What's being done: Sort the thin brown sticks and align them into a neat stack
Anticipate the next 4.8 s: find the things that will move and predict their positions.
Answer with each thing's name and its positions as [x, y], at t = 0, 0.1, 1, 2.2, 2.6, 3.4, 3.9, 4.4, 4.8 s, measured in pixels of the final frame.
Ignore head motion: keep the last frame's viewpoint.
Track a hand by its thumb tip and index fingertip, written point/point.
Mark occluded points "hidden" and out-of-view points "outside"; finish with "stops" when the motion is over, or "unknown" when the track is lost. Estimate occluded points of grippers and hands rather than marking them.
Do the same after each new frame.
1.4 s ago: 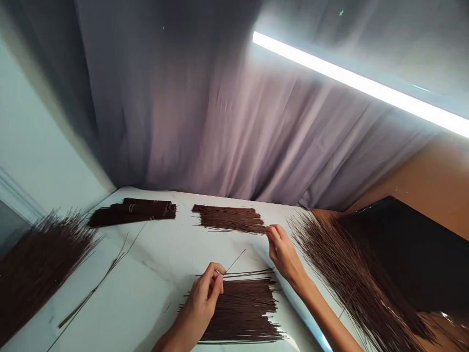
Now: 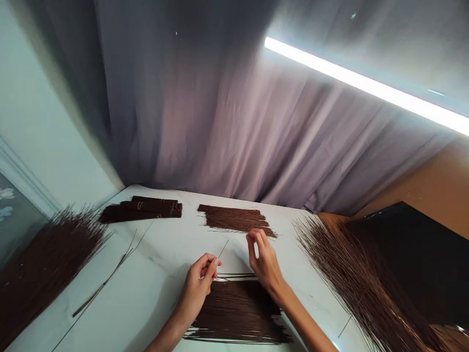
thin brown stick: [218, 258] [218, 258] [228, 274] [237, 282] [235, 278] [239, 279] [234, 273] [235, 276] [287, 293]
short thin brown stick: [236, 231] [231, 258] [215, 256] [229, 268] [221, 264] [226, 270] [241, 270] [242, 257] hidden
left hand: [221, 259]/[221, 267] [221, 257]/[222, 264] [230, 273]/[230, 288] [241, 289]/[235, 306] [232, 272]/[236, 291] [239, 281]/[235, 294] [236, 277]/[233, 288] [236, 275]/[234, 288] [235, 282]/[238, 281]
right hand: [250, 241]/[244, 241] [247, 259]/[239, 260] [244, 268]/[242, 276] [244, 272]/[244, 279] [251, 288]/[250, 298] [272, 260]/[262, 257] [252, 262]/[246, 265] [244, 304]/[240, 295] [287, 292]/[281, 293]

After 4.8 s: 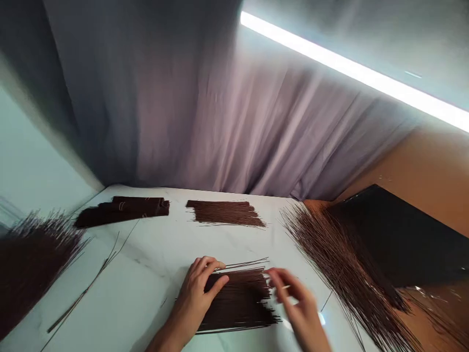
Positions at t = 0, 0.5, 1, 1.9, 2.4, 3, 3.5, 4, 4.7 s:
thin brown stick: [274, 279] [334, 250] hidden hidden hidden hidden hidden hidden hidden
thin brown stick: hidden hidden hidden [236, 264] [246, 264] [233, 268] [231, 269] [224, 261] [225, 261]
short thin brown stick: hidden hidden hidden [243, 246] [226, 254] [210, 259] stops
left hand: [225, 274]/[228, 273] [216, 275]/[222, 280] [209, 277]/[224, 281] [206, 270]/[218, 273] [218, 280]/[225, 287] [231, 269]/[229, 281] [232, 270]/[231, 281] [224, 264]/[222, 275] [223, 264]/[222, 276]
right hand: [274, 277]/[269, 279] [329, 254]/[330, 246] [233, 218]/[233, 210] [268, 257]/[263, 256] [253, 273]/[243, 258] [239, 283]/[237, 273] [239, 283]/[237, 272] [239, 283]/[234, 277] [242, 284]/[234, 279]

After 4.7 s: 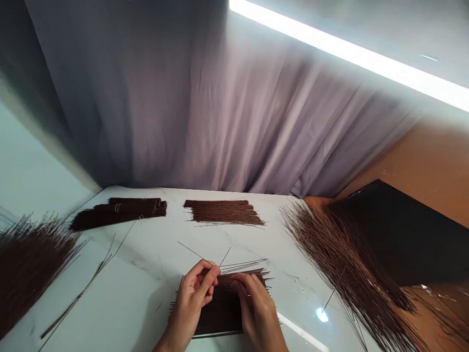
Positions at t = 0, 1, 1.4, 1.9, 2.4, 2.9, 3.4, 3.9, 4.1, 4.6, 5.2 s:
thin brown stick: [221, 263] [229, 273] [221, 265] [216, 262] [215, 261] [213, 260] [214, 260] [213, 259] [215, 260] [221, 266] [228, 270]
short thin brown stick: [204, 259] [212, 260] [204, 255] [201, 256] [194, 256] [198, 253] [216, 252] [219, 245] [221, 244] [229, 251] [234, 252]
left hand: [219, 266]/[218, 278] [226, 277]/[223, 294] [219, 266]/[216, 281] [215, 266]/[212, 281] [210, 260]/[208, 273] [213, 261]/[209, 273] [212, 261]/[207, 271] [210, 261]/[208, 270] [211, 263]/[213, 266] [217, 268]/[220, 270] [225, 276]/[222, 277]
right hand: [240, 286]/[231, 281] [240, 273]/[237, 284] [238, 290]/[231, 295] [236, 286]/[227, 290] [244, 263]/[241, 271] [238, 244]/[228, 241] [229, 239]/[227, 240] [253, 235]/[250, 223] [248, 251]/[241, 257] [242, 249]/[237, 261] [233, 268]/[227, 277]

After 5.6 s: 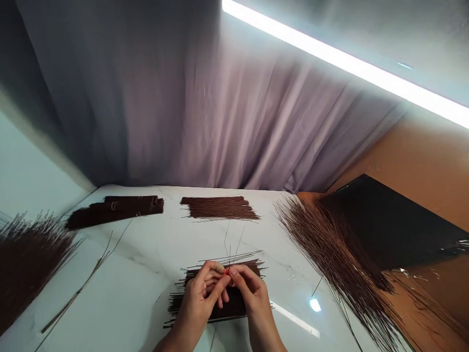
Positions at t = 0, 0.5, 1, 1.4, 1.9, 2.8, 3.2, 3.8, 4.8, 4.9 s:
thin brown stick: [229, 267] [344, 252] hidden hidden hidden hidden hidden hidden hidden hidden
thin brown stick: hidden hidden [229, 263] [250, 248] [246, 257] [235, 261] [234, 265] [212, 244] [215, 247] [215, 248]
short thin brown stick: hidden hidden hidden hidden hidden [228, 253] [230, 265] [243, 253] [209, 245] [210, 247]
left hand: [229, 275]/[225, 277] [212, 267]/[216, 274] [212, 271]/[221, 275] [211, 229]/[212, 235] unknown
right hand: [232, 266]/[227, 274] [350, 255]/[350, 253] [233, 273]/[224, 269] [261, 255]/[255, 254] [260, 259]/[252, 258] [238, 270]/[228, 267] [234, 273]/[237, 254] [260, 262]/[257, 259] [237, 275]/[232, 275] [238, 274]/[233, 275]

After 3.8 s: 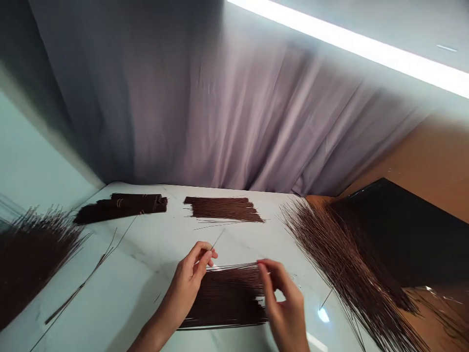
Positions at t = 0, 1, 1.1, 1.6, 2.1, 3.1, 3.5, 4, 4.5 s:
thin brown stick: [213, 246] [216, 250] [217, 251] [222, 257] [222, 264] [216, 252] [221, 261] [215, 262] [216, 265]
short thin brown stick: [245, 257] [210, 248] [211, 249] [210, 249] [210, 252] [205, 245] [202, 249] [203, 259] [215, 252]
left hand: [211, 252]/[214, 257] [217, 251]/[216, 262] [217, 251]/[216, 262] [221, 257]/[220, 273] [219, 259]/[218, 277] [213, 252]/[211, 270] [220, 259]/[218, 268] [215, 260]/[211, 272] [216, 261]/[213, 273]
right hand: [264, 269]/[261, 265] [239, 281]/[234, 280] [239, 280]/[234, 280] [244, 263]/[240, 272] [237, 290]/[232, 299] [234, 277]/[229, 286] [237, 276]/[237, 285] [246, 240]/[247, 246] [214, 251]/[210, 249]

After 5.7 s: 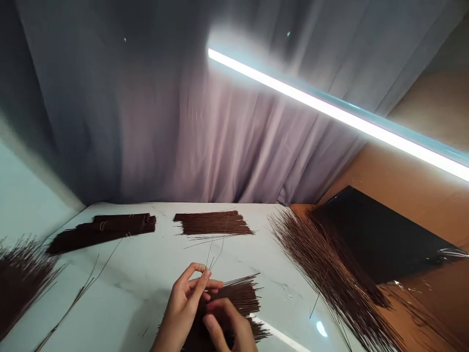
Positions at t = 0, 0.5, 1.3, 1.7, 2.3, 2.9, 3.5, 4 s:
thin brown stick: [208, 274] [337, 259] hidden hidden hidden hidden hidden hidden
thin brown stick: hidden hidden [229, 284] [217, 282] [196, 263] stops
short thin brown stick: hidden hidden [205, 243] [205, 244] [207, 242] [186, 262] [183, 263] [180, 262]
left hand: [213, 271]/[211, 278] [212, 292]/[214, 299] [207, 298]/[214, 305] [202, 290]/[209, 296] [196, 267]/[201, 275] [193, 263]/[194, 274] [192, 263]/[196, 272] [191, 267]/[196, 277]
right hand: [211, 315]/[209, 313] [336, 266]/[337, 266] [218, 240]/[217, 236] [214, 245]/[212, 236] [225, 239]/[220, 242] [210, 271]/[203, 268] [208, 274]/[202, 280] [208, 274]/[205, 284]

